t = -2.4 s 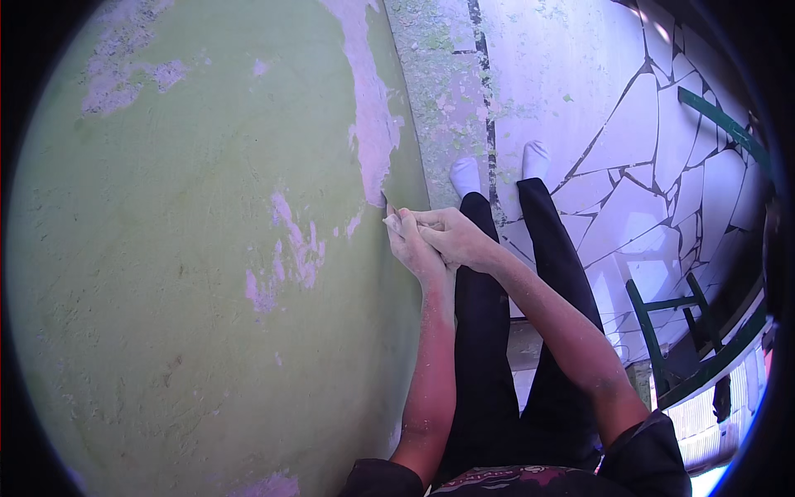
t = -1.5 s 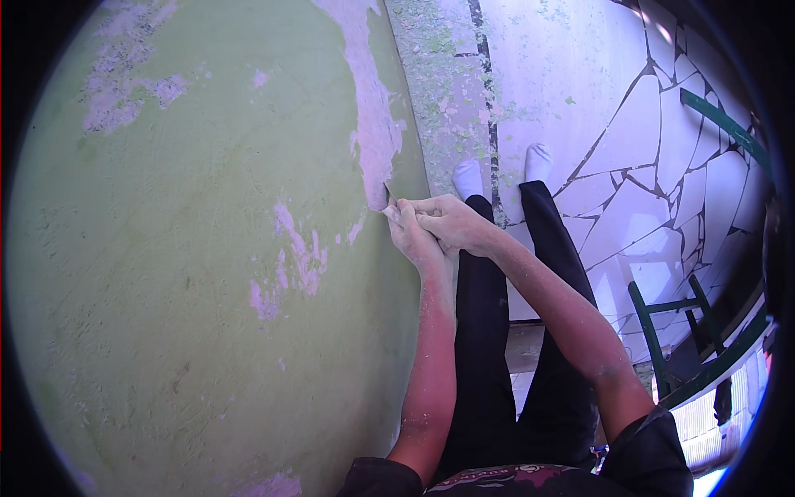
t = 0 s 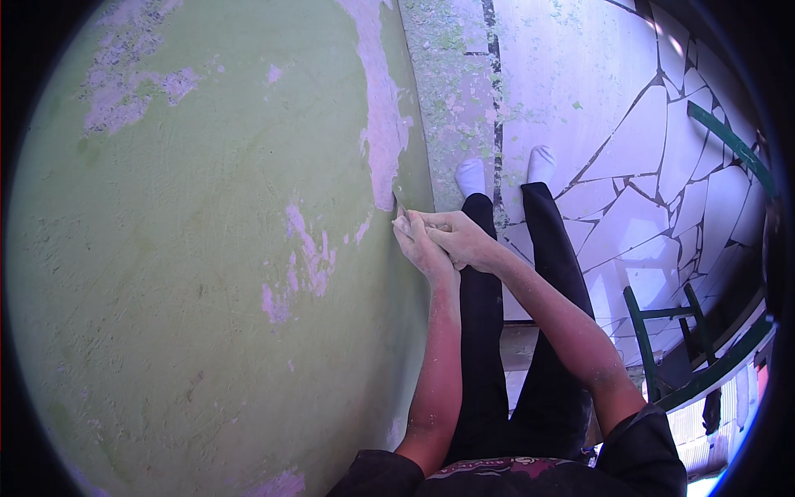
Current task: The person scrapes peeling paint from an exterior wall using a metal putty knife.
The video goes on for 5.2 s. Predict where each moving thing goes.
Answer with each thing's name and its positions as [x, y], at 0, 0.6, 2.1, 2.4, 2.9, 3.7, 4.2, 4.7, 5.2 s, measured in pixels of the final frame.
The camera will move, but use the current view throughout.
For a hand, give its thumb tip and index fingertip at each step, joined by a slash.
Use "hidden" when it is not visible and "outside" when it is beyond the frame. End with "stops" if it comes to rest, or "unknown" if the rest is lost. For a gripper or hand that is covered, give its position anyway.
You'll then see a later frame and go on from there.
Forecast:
metal putty knife: [404, 214] [402, 211] [402, 205] [405, 200] [400, 198] [405, 188] [407, 196] [406, 182] [406, 184]
left hand: [412, 218]/[409, 208] [408, 216]/[407, 207] [410, 209]/[409, 207] [413, 205]/[415, 201] [410, 200]/[411, 197] [413, 189]/[414, 188] [414, 197]/[413, 195] [415, 186]/[415, 186] [415, 186]/[412, 185]
right hand: [423, 230]/[407, 220] [421, 228]/[406, 214] [426, 223]/[411, 210] [424, 215]/[412, 204] [421, 213]/[408, 203] [422, 200]/[409, 191] [427, 206]/[414, 200] [424, 194]/[410, 187] [427, 196]/[412, 191]

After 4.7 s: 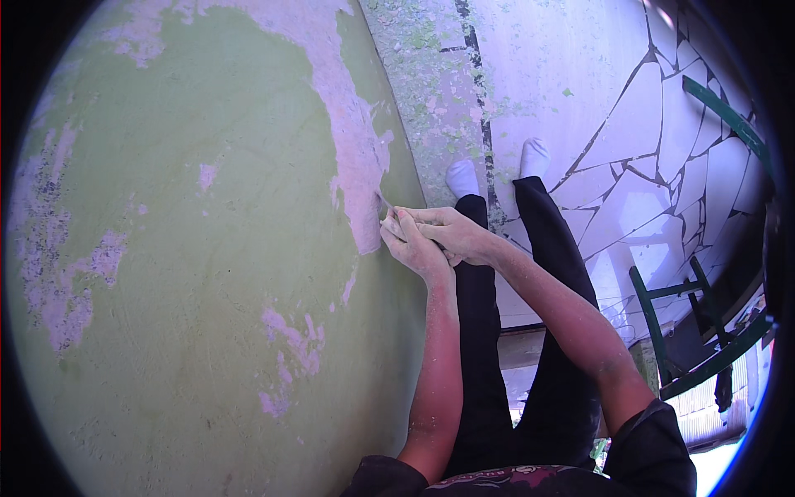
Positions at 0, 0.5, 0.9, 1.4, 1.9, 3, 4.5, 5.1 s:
left hand: [401, 216]/[402, 213] [401, 214]/[400, 210] [401, 207]/[400, 203] [400, 214]/[398, 208] [398, 203]/[395, 198] [396, 208]/[396, 201] [402, 212]/[395, 202] [404, 200]/[409, 192]
right hand: [412, 226]/[397, 216] [416, 225]/[400, 217] [413, 218]/[399, 209] [415, 227]/[402, 219] [412, 212]/[400, 201] [407, 216]/[394, 206] [416, 221]/[402, 208] [416, 210]/[401, 202]

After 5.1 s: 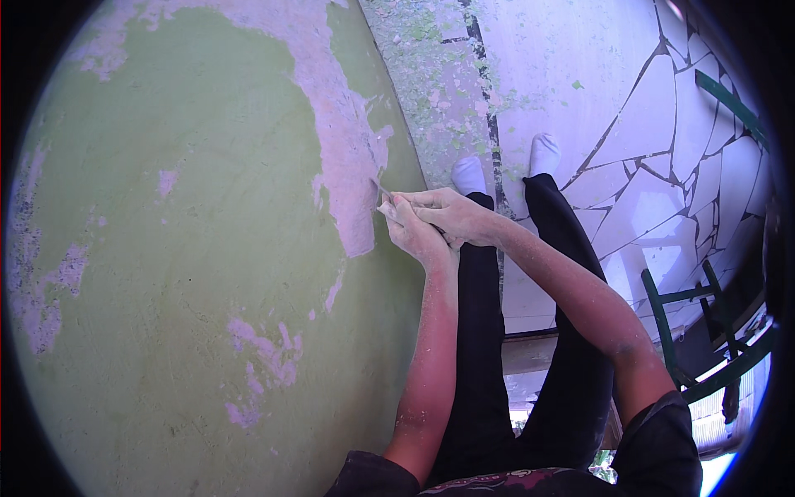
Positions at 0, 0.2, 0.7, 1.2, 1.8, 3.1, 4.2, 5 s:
metal putty knife: [386, 198] [384, 185] [391, 189] [390, 182] [390, 177] [382, 158] [377, 153] [391, 139]
left hand: [397, 199]/[403, 189] [390, 190]/[388, 182] [395, 192]/[396, 184] [398, 183]/[403, 176] [395, 176]/[398, 170] [389, 153]/[388, 151] [383, 145]/[383, 142] [407, 135]/[394, 133]
right hand: [410, 210]/[396, 201] [400, 198]/[388, 189] [413, 202]/[398, 194] [409, 188]/[397, 184] [405, 183]/[396, 176] [406, 168]/[399, 158] [402, 156]/[390, 153] [408, 146]/[398, 146]

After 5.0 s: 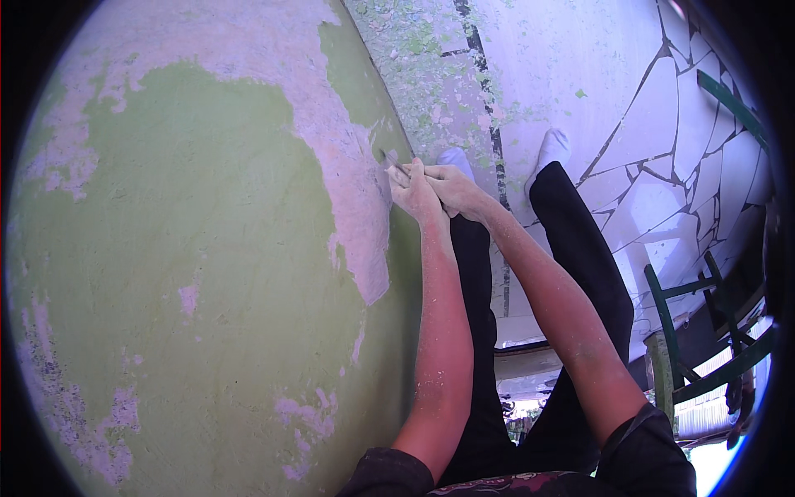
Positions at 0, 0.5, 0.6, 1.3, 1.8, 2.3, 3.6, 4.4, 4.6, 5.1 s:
metal putty knife: [400, 168] [393, 169] [407, 182] [402, 194] [404, 200] [406, 190] [407, 185] [410, 172] [409, 179] [409, 193]
left hand: [416, 163]/[402, 160] [410, 163]/[403, 160] [422, 176]/[413, 173] [417, 187]/[412, 190] [420, 195]/[411, 194] [419, 187]/[412, 186] [421, 177]/[417, 181] [424, 166]/[420, 168] [419, 173]/[416, 175] [421, 191]/[419, 190]
right hand: [419, 177]/[407, 175] [415, 177]/[405, 180] [427, 189]/[417, 197] [423, 201]/[415, 210] [426, 207]/[417, 215] [424, 201]/[416, 209] [428, 193]/[418, 196] [427, 178]/[420, 186] [426, 186]/[416, 189] [430, 203]/[420, 206]

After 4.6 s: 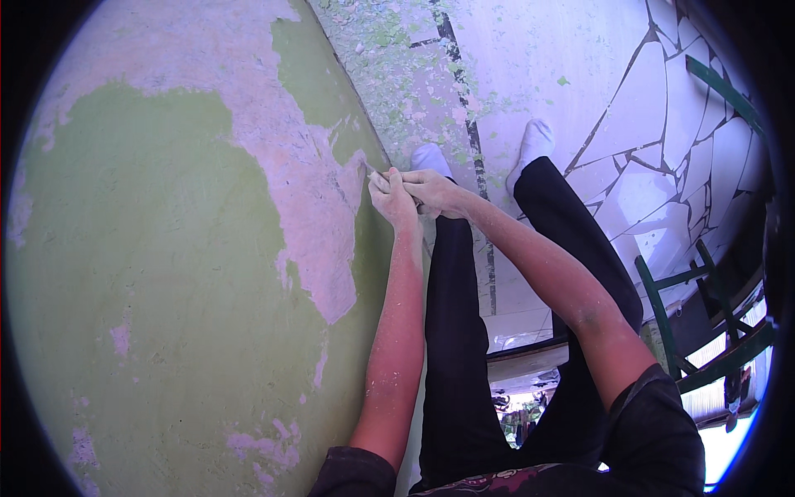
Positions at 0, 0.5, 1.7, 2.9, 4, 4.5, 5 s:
metal putty knife: [379, 176] [378, 192] [374, 198] [375, 179] [375, 165] [359, 178] [363, 186]
left hand: [391, 169]/[387, 171] [392, 189]/[389, 188] [384, 187]/[380, 183] [389, 176]/[384, 175] [387, 164]/[383, 162] [372, 170]/[370, 164] [371, 173]/[360, 164]
right hand: [397, 183]/[387, 187] [401, 203]/[390, 206] [397, 202]/[384, 203] [396, 188]/[385, 192] [394, 177]/[384, 182] [381, 185]/[372, 182] [385, 188]/[373, 183]

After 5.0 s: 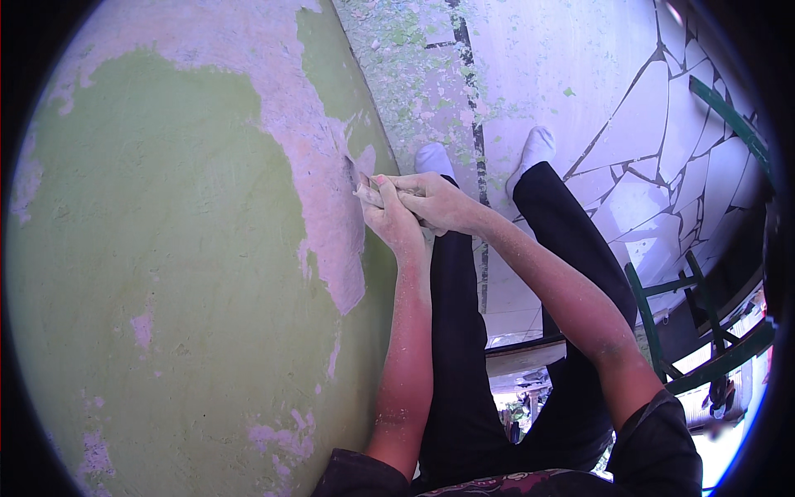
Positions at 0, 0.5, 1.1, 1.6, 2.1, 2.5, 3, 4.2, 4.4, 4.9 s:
metal putty knife: [368, 185] [358, 155] [359, 163] [354, 147] [355, 154] [355, 138] [354, 131] [361, 131] [366, 142] [368, 129]
left hand: [376, 173]/[364, 163] [370, 151]/[361, 144] [370, 154]/[362, 145] [370, 142]/[365, 137] [366, 143]/[374, 145] [370, 132]/[374, 135] [363, 130]/[369, 131] [371, 123]/[374, 125] [376, 133]/[381, 133] [380, 127]/[380, 125]
right hand: [390, 188]/[377, 182] [385, 166]/[370, 165] [383, 168]/[366, 167] [377, 154]/[366, 163] [381, 158]/[367, 165] [381, 145]/[366, 151] [375, 137]/[363, 146] [376, 133]/[368, 134] [385, 140]/[375, 141] [387, 135]/[378, 132]

